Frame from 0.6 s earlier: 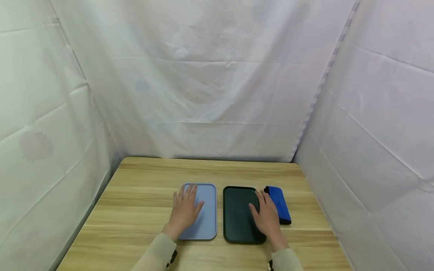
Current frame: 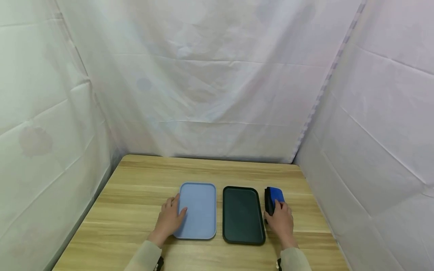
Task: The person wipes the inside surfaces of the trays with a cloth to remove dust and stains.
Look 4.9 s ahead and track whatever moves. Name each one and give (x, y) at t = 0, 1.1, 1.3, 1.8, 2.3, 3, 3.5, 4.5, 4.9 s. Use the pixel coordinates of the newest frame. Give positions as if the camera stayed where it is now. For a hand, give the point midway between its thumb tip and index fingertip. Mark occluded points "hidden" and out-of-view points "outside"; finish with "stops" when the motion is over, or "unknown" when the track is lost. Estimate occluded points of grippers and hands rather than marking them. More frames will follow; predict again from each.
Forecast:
blue and black folded cloth: (275, 203) (280, 201) (281, 201) (268, 203) (239, 203) (222, 199) (211, 197) (208, 199) (206, 198)
right hand: (272, 207) (286, 206) (287, 206) (272, 201) (243, 203) (225, 199) (213, 198) (204, 199) (203, 197)

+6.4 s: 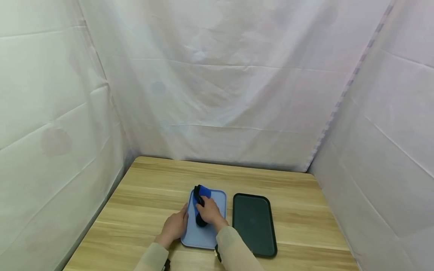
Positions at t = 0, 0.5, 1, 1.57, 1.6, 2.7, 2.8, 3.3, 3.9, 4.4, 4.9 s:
blue and black folded cloth: (201, 204) (199, 204) (198, 208) (197, 213) (197, 213) (196, 216) (196, 217) (197, 218) (198, 219) (202, 220) (206, 219)
right hand: (198, 201) (195, 204) (193, 209) (192, 214) (192, 214) (190, 223) (190, 223) (193, 225) (196, 225) (200, 226) (204, 226)

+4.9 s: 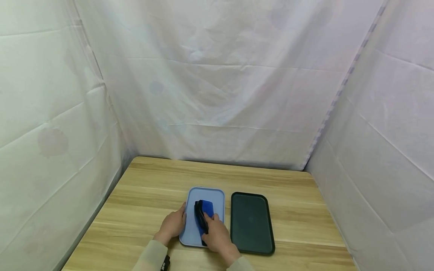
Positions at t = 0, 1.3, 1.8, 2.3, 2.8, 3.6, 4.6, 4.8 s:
blue and black folded cloth: (204, 218) (214, 217) (214, 216) (214, 214) (214, 209) (215, 204) (213, 203) (211, 203)
right hand: (203, 225) (211, 223) (211, 222) (211, 218) (212, 213) (213, 207) (208, 206) (207, 206)

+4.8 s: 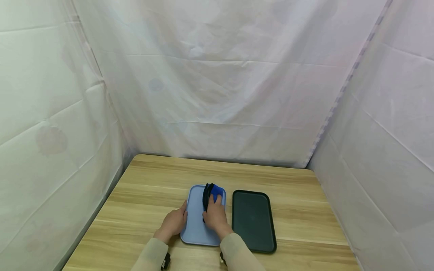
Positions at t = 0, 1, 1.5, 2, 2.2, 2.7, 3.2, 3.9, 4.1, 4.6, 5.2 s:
blue and black folded cloth: (212, 202) (203, 201) (200, 201) (198, 201) (198, 202) (197, 204) (196, 206) (195, 210) stops
right hand: (208, 204) (198, 204) (195, 203) (193, 203) (193, 204) (192, 206) (192, 210) (191, 215) (191, 217) stops

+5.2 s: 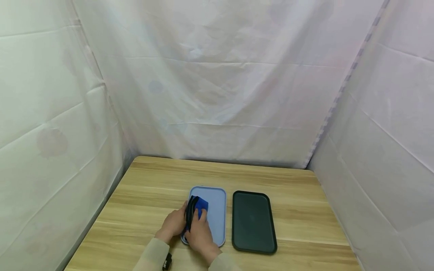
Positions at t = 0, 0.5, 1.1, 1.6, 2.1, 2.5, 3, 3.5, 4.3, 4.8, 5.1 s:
blue and black folded cloth: (195, 215) (196, 215) (198, 216) (201, 215) (206, 216) (210, 216) (213, 216) (214, 216) (215, 212) (215, 210) (214, 209)
right hand: (191, 221) (193, 222) (195, 223) (198, 223) (203, 224) (206, 224) (209, 223) (211, 223) (211, 218) (211, 215) (211, 214)

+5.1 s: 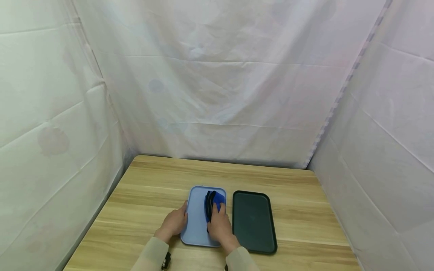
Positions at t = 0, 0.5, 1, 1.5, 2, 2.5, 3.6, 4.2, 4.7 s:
blue and black folded cloth: (214, 209) (215, 206) (215, 204) (214, 204) (214, 204) (210, 204) (204, 203) stops
right hand: (211, 214) (211, 210) (212, 207) (211, 207) (210, 207) (206, 207) (200, 206) (197, 204) (196, 204)

